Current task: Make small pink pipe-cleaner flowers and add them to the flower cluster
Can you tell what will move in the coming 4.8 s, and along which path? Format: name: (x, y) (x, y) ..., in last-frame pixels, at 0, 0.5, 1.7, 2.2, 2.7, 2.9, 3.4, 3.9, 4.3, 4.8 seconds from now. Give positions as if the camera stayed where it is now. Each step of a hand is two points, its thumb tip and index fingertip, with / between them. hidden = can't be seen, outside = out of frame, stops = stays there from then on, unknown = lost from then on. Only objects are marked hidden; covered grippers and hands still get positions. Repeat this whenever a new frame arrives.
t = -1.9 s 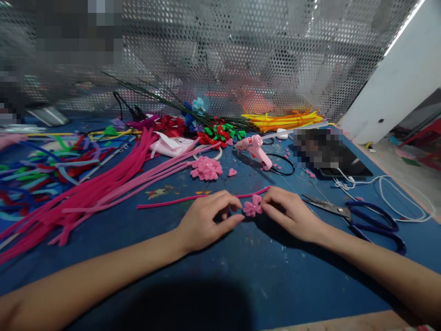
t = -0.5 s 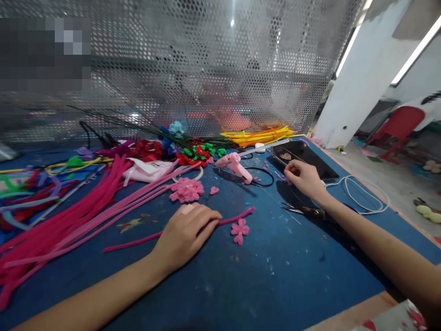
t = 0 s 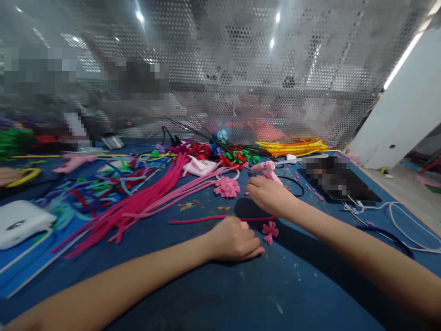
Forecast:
left hand: (263, 251)/(249, 247) (263, 254)/(249, 247) (259, 236)/(264, 232) (259, 235)/(265, 232) (259, 236)/(266, 232) (258, 228)/(261, 218) (256, 218)/(259, 218) (263, 243)/(271, 239) (266, 236)/(272, 233) (264, 232)/(268, 227)
right hand: (253, 193)/(250, 195) (222, 177)/(222, 170) (274, 229)/(268, 227) (280, 231)/(270, 226) (280, 233)/(270, 230) (281, 228)/(276, 225) (279, 232)/(278, 233) (301, 221)/(299, 215) (321, 228)/(317, 222) (282, 224)/(276, 221)

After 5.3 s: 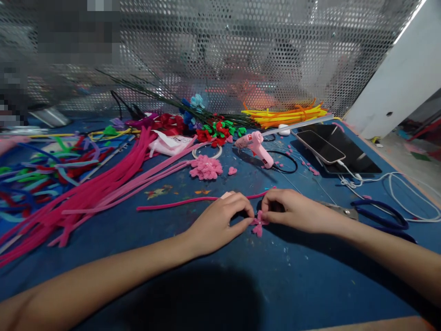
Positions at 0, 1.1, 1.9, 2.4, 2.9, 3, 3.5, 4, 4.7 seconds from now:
small pink pipe-cleaner flower: (259, 222) (267, 191) (257, 233) (253, 230) (253, 225) (254, 222) (254, 220) (254, 222) (257, 218)
left hand: (254, 219)/(253, 220) (238, 184)/(239, 192) (248, 242)/(239, 227) (245, 228)/(246, 232) (247, 217)/(242, 222) (252, 217)/(240, 215) (255, 216)/(240, 213) (254, 217)/(240, 216) (255, 225)/(251, 213)
right hand: (262, 216)/(265, 219) (275, 188)/(277, 192) (276, 247)/(268, 255) (267, 235)/(262, 235) (261, 241)/(250, 223) (259, 232)/(254, 216) (258, 217)/(256, 220) (256, 223)/(254, 218) (259, 218)/(257, 209)

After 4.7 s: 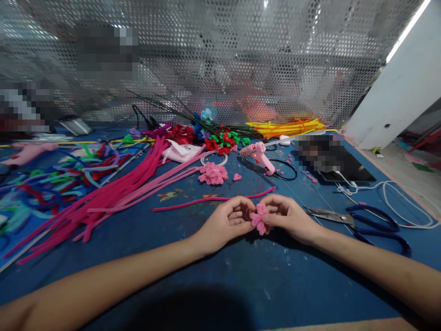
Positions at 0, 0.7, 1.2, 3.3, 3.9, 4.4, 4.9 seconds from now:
small pink pipe-cleaner flower: (260, 219) (247, 211) (239, 202) (234, 226) (234, 228) (229, 217) (225, 230)
blue-handled scissors: (352, 221) (343, 218) hidden hidden (319, 216) stops
left hand: (257, 224)/(254, 214) (246, 211)/(241, 211) (236, 203)/(238, 204) (216, 193)/(216, 194) (225, 237)/(235, 230) (214, 215)/(236, 205) (233, 226)/(238, 221)
right hand: (261, 217)/(259, 211) (336, 214)/(329, 202) unknown

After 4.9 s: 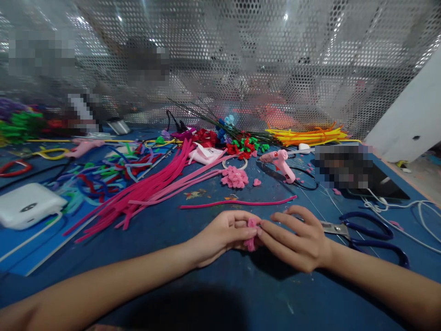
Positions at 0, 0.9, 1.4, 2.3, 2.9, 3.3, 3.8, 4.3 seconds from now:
small pink pipe-cleaner flower: (252, 234) (222, 193) (222, 188) stops
left hand: (260, 231)/(262, 227) (230, 186)/(233, 187) (222, 178)/(221, 179) (253, 218)/(259, 217) (337, 205)/(333, 214) (303, 181)/(323, 189) (302, 185)/(318, 190) (310, 193)/(321, 198)
right hand: (270, 242)/(261, 234) (267, 229)/(263, 228) (266, 231)/(263, 230) (340, 194)/(327, 185) (331, 196)/(323, 195) (329, 190)/(317, 185) (351, 173)/(351, 175) (360, 178)/(350, 175)

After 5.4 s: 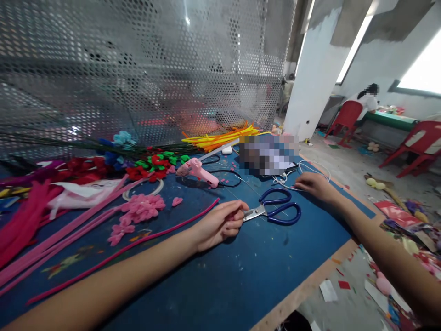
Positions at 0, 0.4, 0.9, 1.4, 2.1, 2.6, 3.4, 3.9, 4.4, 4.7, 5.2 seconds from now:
smartphone in a light case: (256, 161) (256, 161) (249, 153) (258, 150) stops
bunch of pink fuzz scraps: (231, 218) (234, 214) (223, 208) (225, 210) (226, 210) (227, 211) (222, 216) (217, 203) stops
left hand: (243, 202)/(247, 210) (237, 197)/(246, 202) (228, 191)/(230, 199) (232, 193)/(235, 201) (233, 194)/(237, 202) (235, 194)/(238, 203) (230, 196)/(234, 205) (211, 184)/(225, 184) (224, 190)/(227, 192) (223, 191)/(228, 192) (219, 189)/(228, 190)
right hand: (296, 182)/(295, 185) (286, 184)/(285, 187) (246, 162)/(251, 146) (256, 157)/(263, 139) (237, 150)/(238, 143) (229, 152)/(230, 145) (239, 154)/(238, 148) (229, 170)/(231, 170) (229, 173)/(227, 167) (230, 172)/(230, 168) (229, 169)/(228, 173)

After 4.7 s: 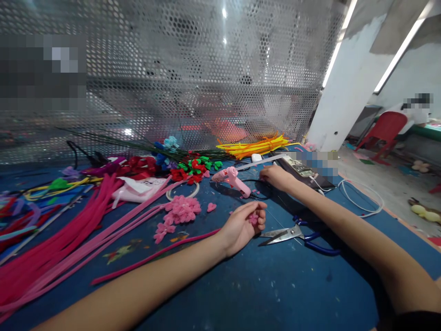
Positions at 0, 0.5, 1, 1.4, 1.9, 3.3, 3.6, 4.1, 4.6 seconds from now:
left hand: (258, 204)/(265, 206) (253, 200)/(264, 204) (255, 200)/(260, 205) (257, 201)/(262, 207) (259, 202)/(263, 209) (275, 223)/(266, 244) (231, 197)/(222, 204) unknown
right hand: (260, 182)/(259, 177) (261, 180)/(259, 183) (259, 165)/(260, 164) (258, 164)/(258, 158) (257, 170)/(256, 164) (253, 168)/(253, 162) (261, 181)/(257, 179) (259, 194)/(253, 195) (260, 190)/(259, 193)

